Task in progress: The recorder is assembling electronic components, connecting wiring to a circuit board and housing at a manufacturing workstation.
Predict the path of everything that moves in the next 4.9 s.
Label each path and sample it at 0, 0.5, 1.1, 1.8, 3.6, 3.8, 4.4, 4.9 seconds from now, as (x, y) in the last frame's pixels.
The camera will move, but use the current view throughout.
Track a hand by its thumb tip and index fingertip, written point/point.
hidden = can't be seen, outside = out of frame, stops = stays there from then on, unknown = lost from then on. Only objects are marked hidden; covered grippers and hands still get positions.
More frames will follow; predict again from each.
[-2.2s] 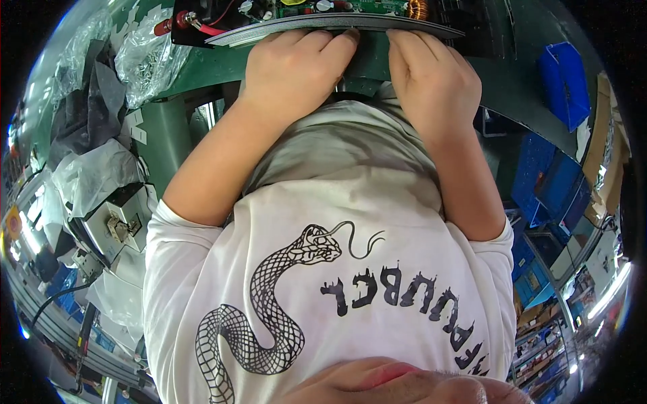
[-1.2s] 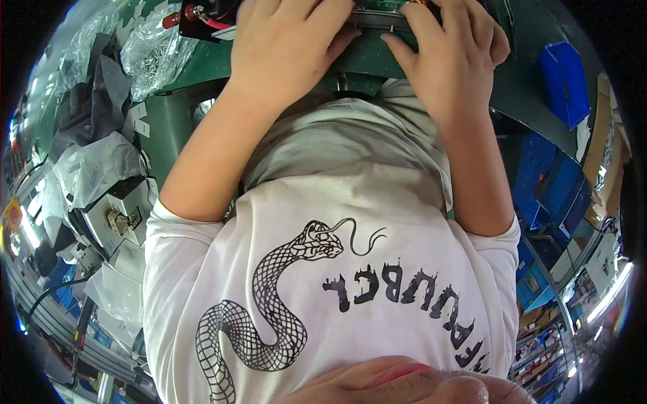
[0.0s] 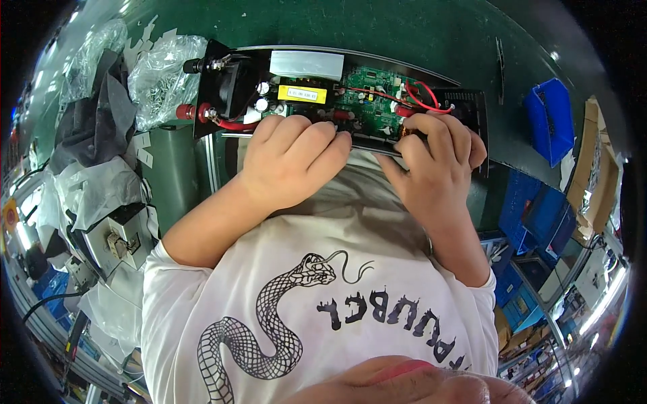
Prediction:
open black inverter housing with circuit board: (339, 101) (338, 101) (342, 75) (331, 27) (331, 27) (331, 27) (331, 27) (340, 28)
left hand: (328, 153)/(342, 137) (331, 153)/(345, 138) (353, 130)/(355, 126) (179, 77)/(177, 80) (318, 117)/(331, 116) (316, 112)/(327, 114) (314, 110)/(315, 109) (310, 111)/(313, 107)
right hand: (388, 157)/(405, 151) (393, 155)/(400, 144) (395, 131)/(393, 130) (410, 134)/(418, 131) (344, 114)/(344, 106) (344, 87)/(345, 81) (326, 84)/(331, 83) (319, 78)/(313, 56)

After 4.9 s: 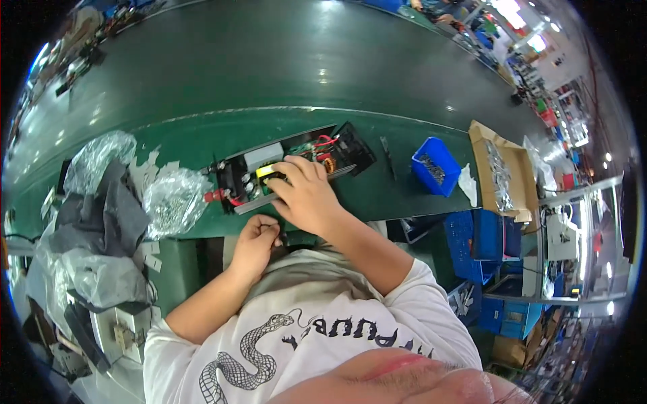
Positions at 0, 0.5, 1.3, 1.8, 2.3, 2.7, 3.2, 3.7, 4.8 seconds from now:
open black inverter housing with circuit board: (288, 167) (292, 166) (304, 51) (382, 21) stops
left hand: (276, 226)/(277, 223) (275, 224)/(276, 221) (300, 231)/(299, 233) (292, 227)/(291, 229) (291, 233)/(289, 235) (290, 230)/(286, 233) (290, 226)/(287, 228) (274, 214)/(273, 217) (223, 189)/(220, 177)
right hand: (279, 202)/(275, 188) (279, 199)/(278, 191) (324, 56)/(323, 46) (387, 108)/(389, 108) (421, 158)/(423, 157) (427, 157)/(431, 155) (429, 154)/(431, 152) (371, 139)/(372, 139) (233, 193)/(237, 191)

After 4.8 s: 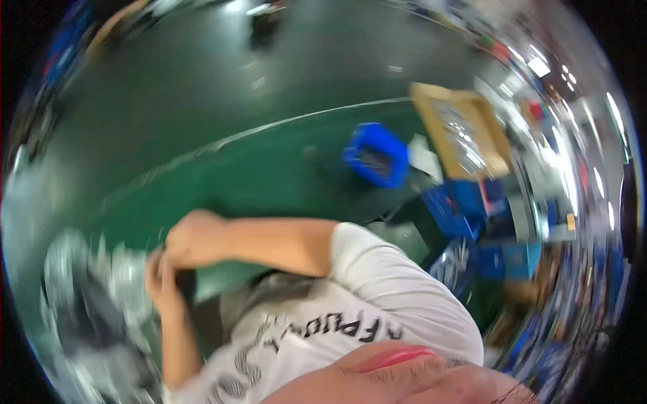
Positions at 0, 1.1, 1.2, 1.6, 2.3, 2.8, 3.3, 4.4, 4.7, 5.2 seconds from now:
left hand: (167, 261)/(162, 247) (176, 256)/(169, 247) stops
right hand: (175, 265)/(179, 260) (183, 251)/(171, 252) (183, 251)/(172, 252) (184, 249)/(174, 249) (182, 251)/(175, 248) (183, 250)/(175, 247) (184, 251)/(175, 249) (185, 250)/(178, 247) (186, 247)/(181, 243) (184, 248)/(184, 243)

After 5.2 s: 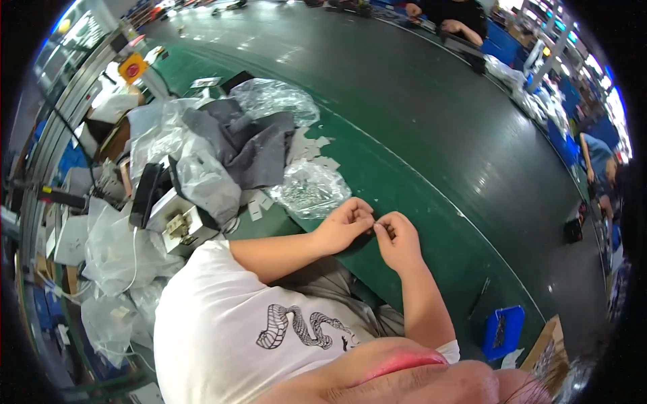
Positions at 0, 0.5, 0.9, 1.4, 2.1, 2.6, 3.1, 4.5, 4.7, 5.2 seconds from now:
left hand: (368, 222)/(370, 213) (370, 229)/(370, 216) (373, 228)/(372, 216) (375, 228)/(375, 221) (371, 230)/(370, 224) (370, 225)/(368, 221) (370, 224)/(368, 219) (375, 232)/(375, 224) (376, 231)/(374, 222) (375, 231)/(373, 228)

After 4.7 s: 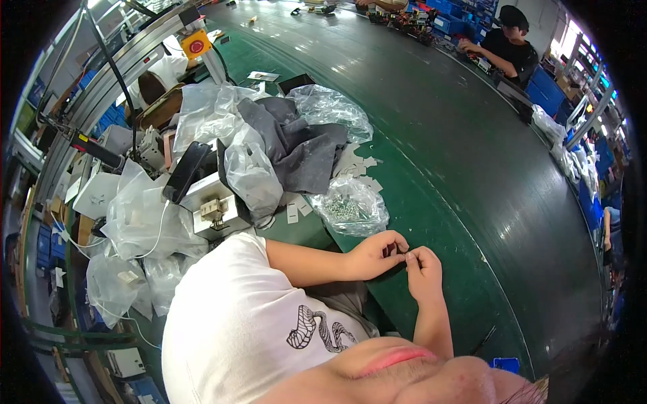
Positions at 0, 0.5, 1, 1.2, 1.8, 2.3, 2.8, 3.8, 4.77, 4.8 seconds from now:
left hand: (404, 259)/(405, 249) (403, 258)/(401, 255) (401, 258)/(401, 250) (400, 254)/(401, 246) (397, 247)/(398, 241) (397, 247)/(398, 238) (399, 249)/(404, 242) (401, 250)/(406, 247) (402, 258)/(404, 256) (402, 258)/(404, 256)
right hand: (408, 255)/(409, 259) (409, 255)/(409, 261) (407, 254)/(408, 261) (412, 250)/(415, 259) (408, 253)/(413, 260) (396, 258)/(402, 248) (400, 257)/(401, 251) (407, 254)/(408, 257) stops

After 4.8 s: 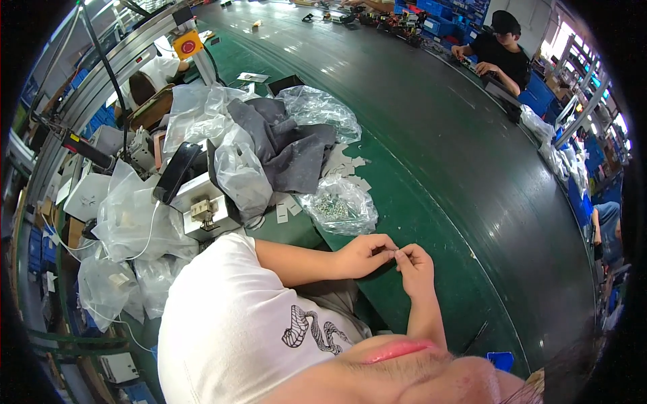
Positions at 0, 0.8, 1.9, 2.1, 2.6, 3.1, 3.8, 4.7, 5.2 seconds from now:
left hand: (392, 256)/(394, 254) (388, 249)/(388, 251) (386, 250)/(388, 248) (383, 251)/(384, 250) (384, 253)/(385, 253) (378, 244)/(383, 232) (382, 246)/(388, 228) (382, 251)/(392, 232) (381, 255)/(392, 232)
right hand: (396, 252)/(396, 256) (392, 255)/(395, 247) (413, 240)/(411, 245) (412, 240)/(410, 248) (407, 237)/(406, 248) (400, 237)/(400, 240) (388, 247)/(390, 246) (389, 246)/(391, 245) (393, 244)/(393, 243)

